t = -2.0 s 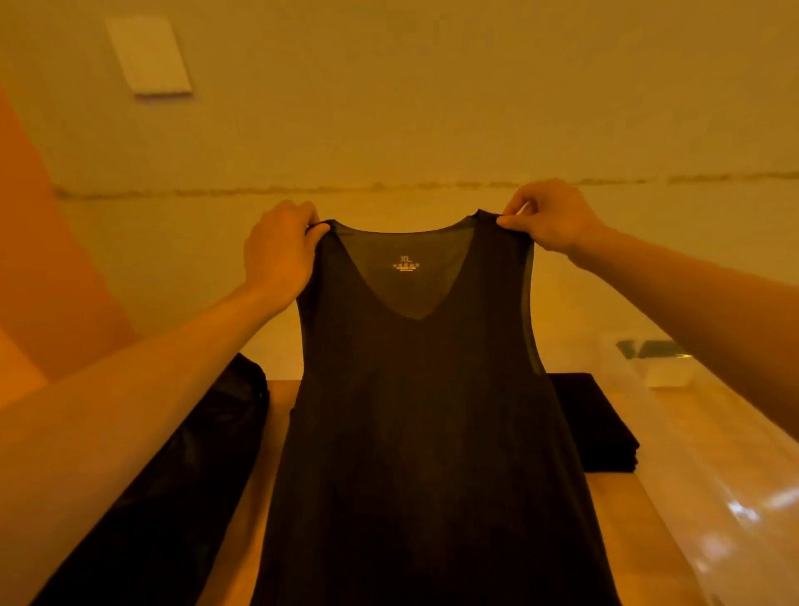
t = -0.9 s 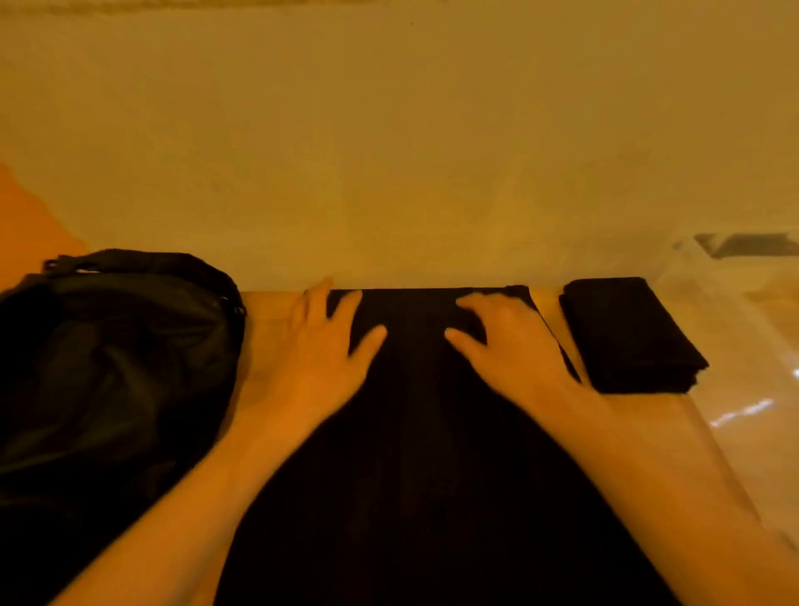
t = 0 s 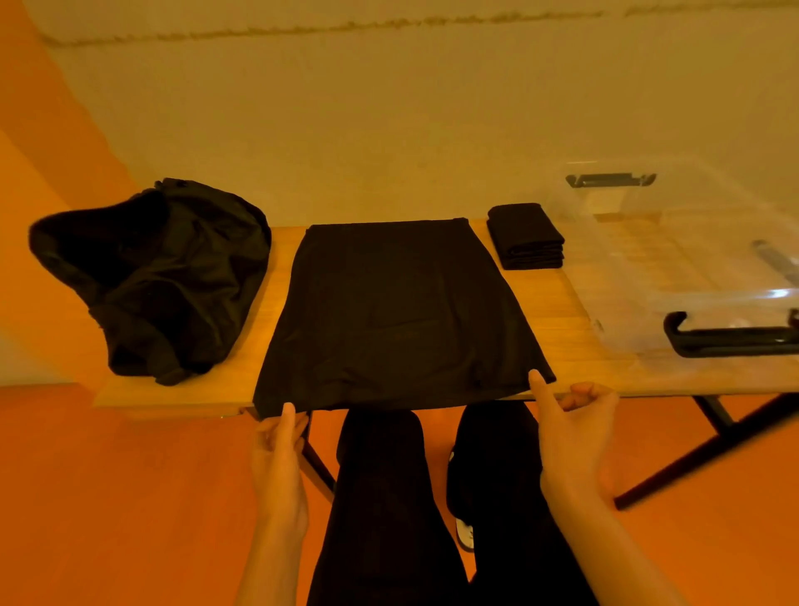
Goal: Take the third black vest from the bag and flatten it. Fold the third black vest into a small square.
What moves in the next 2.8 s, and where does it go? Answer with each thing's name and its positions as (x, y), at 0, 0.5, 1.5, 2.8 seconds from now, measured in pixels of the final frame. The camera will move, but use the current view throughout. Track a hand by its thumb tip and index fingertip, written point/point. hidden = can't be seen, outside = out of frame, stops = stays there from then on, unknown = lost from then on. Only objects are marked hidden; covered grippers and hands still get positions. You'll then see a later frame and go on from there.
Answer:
black sleeveless vest: (399, 319) (395, 321) (400, 359) (403, 359)
left hand: (291, 404)/(292, 412) (255, 408)/(263, 418) (259, 460)/(261, 469) (251, 449)/(251, 459)
right hand: (534, 371)/(565, 385) (536, 380)/(540, 396) (552, 440)/(554, 462) (587, 439)/(583, 449)

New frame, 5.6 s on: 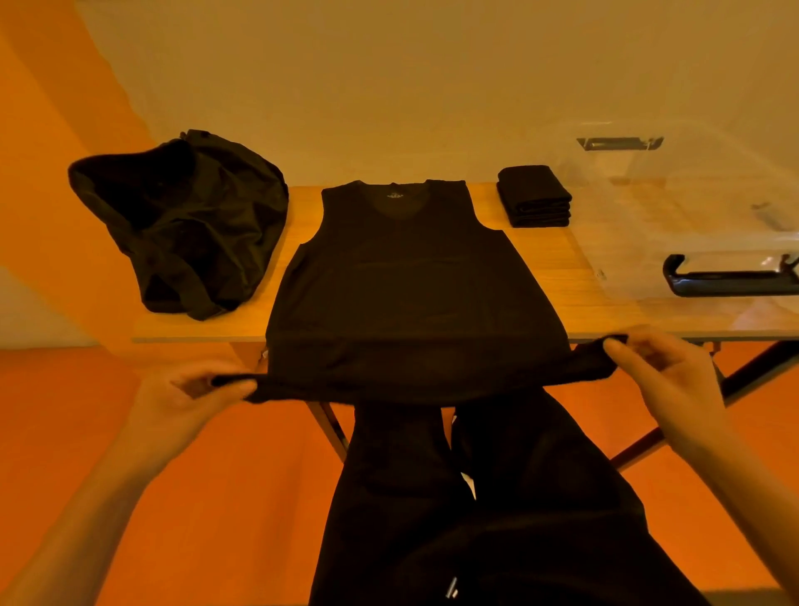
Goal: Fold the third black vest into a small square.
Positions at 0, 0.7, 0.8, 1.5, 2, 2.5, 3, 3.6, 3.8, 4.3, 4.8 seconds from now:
black sleeveless vest: (412, 300) (405, 261) (403, 256) (403, 268) (403, 251) (410, 270) (409, 289) stops
left hand: (254, 383)/(262, 378) (293, 181)/(287, 187) (295, 179)/(291, 185) (309, 198)/(300, 189) (378, 255)/(352, 229) (379, 289)/(342, 260) (379, 286)/(344, 273) (378, 292)/(343, 265) (379, 296)/(345, 268) (348, 269)/(315, 255) (358, 257)/(340, 230)
right hand: (609, 344)/(601, 350) (529, 184)/(532, 204) (520, 179)/(525, 198) (491, 189)/(505, 187) (451, 250)/(464, 229) (465, 278)/(478, 250) (444, 260)/(459, 229) (328, 242)/(319, 220) (299, 249)/(289, 232) (313, 228)/(302, 203) (479, 253)/(490, 230)

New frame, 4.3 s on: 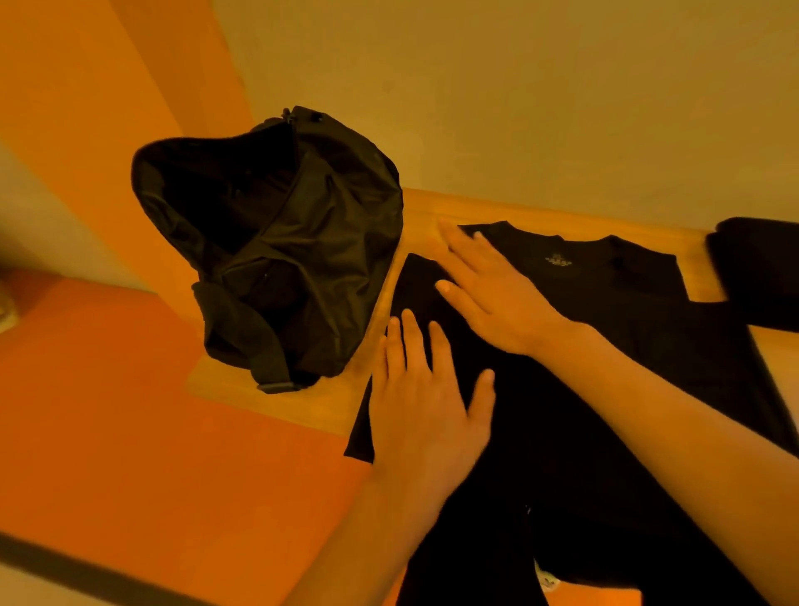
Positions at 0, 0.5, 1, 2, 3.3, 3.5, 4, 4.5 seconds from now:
left hand: (489, 368)/(435, 319) (495, 333)/(470, 277) (727, 373)/(737, 327) (750, 408)/(783, 364) (771, 420)/outside (712, 371)/(720, 306) (510, 335)/(463, 279) (494, 233)/(485, 220)
right hand: (441, 280)/(428, 236) (696, 374)/(705, 326) (736, 466)/(745, 418) (747, 505)/(760, 446) (787, 524)/outside (790, 475)/(798, 405) (662, 353)/(683, 307) (629, 261)/(647, 264)

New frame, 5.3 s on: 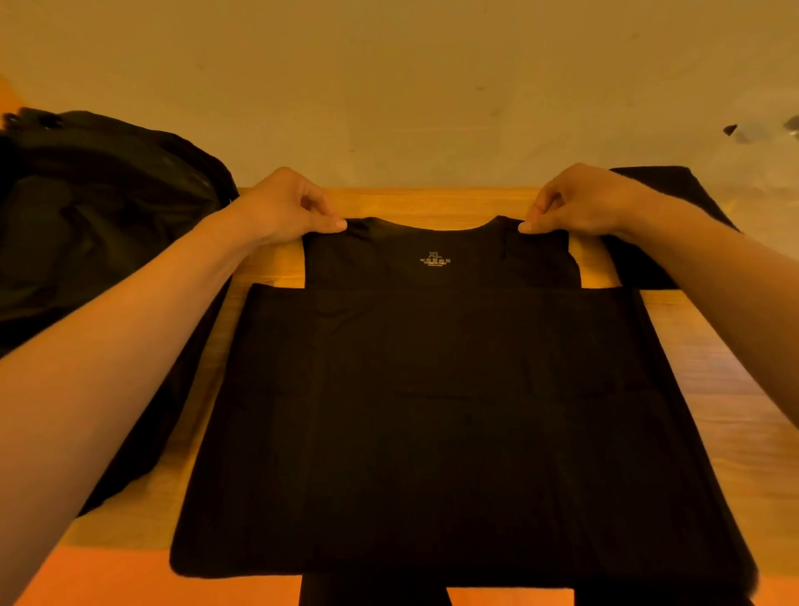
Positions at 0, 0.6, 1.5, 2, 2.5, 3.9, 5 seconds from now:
black sleeveless vest: (447, 412) (448, 411) (458, 442) (455, 443) (455, 443) (455, 443) (451, 458)
left hand: (347, 224)/(342, 223) (342, 217)/(339, 216) (325, 351)/(334, 343) (409, 314)/(382, 253) (421, 319)/(402, 256) (345, 495)/(305, 397) (192, 558)/(202, 530)
right hand: (519, 230)/(529, 229) (542, 220)/(550, 216) (590, 357)/(578, 344) (502, 307)/(515, 251) (460, 322)/(483, 254) (589, 465)/(615, 371) (669, 538)/(685, 521)

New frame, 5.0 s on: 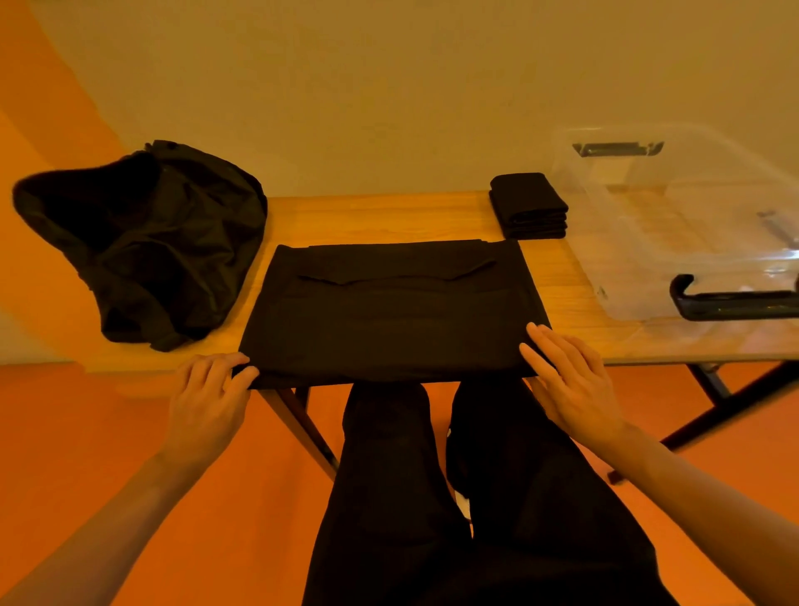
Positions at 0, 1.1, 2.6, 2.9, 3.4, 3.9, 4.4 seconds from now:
black sleeveless vest: (395, 315) (399, 319) (394, 288) (389, 286) (389, 282) (397, 283) (397, 283)
left hand: (241, 379)/(247, 366) (253, 395)/(251, 382) (243, 287)/(258, 275) (251, 266)/(246, 255) (268, 240)/(263, 238) (367, 269)/(353, 247) (325, 276)/(298, 258)
right hand: (534, 373)/(525, 338) (543, 371)/(540, 353) (549, 256)/(539, 258) (524, 240)/(520, 240) (508, 228)/(513, 230) (424, 265)/(434, 239) (489, 261)/(497, 234)

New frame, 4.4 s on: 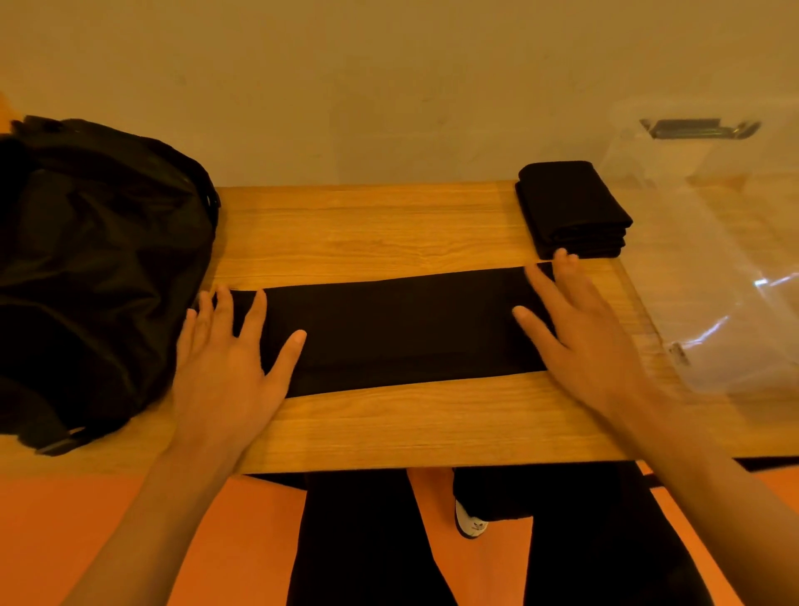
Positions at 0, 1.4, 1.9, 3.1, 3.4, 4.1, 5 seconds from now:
left hand: (295, 329)/(258, 292) (524, 360)/(524, 353) (525, 360)/(522, 358) (554, 373)/(512, 291) (549, 375)/(544, 322) (517, 349)/(507, 310) (395, 367)/(355, 312)
right hand: (524, 306)/(534, 260) (572, 367)/(576, 370) (578, 348)/(578, 359) (577, 343)/(592, 298) (584, 375)/(598, 371) (554, 330)/(554, 292) (421, 310)/(438, 251)

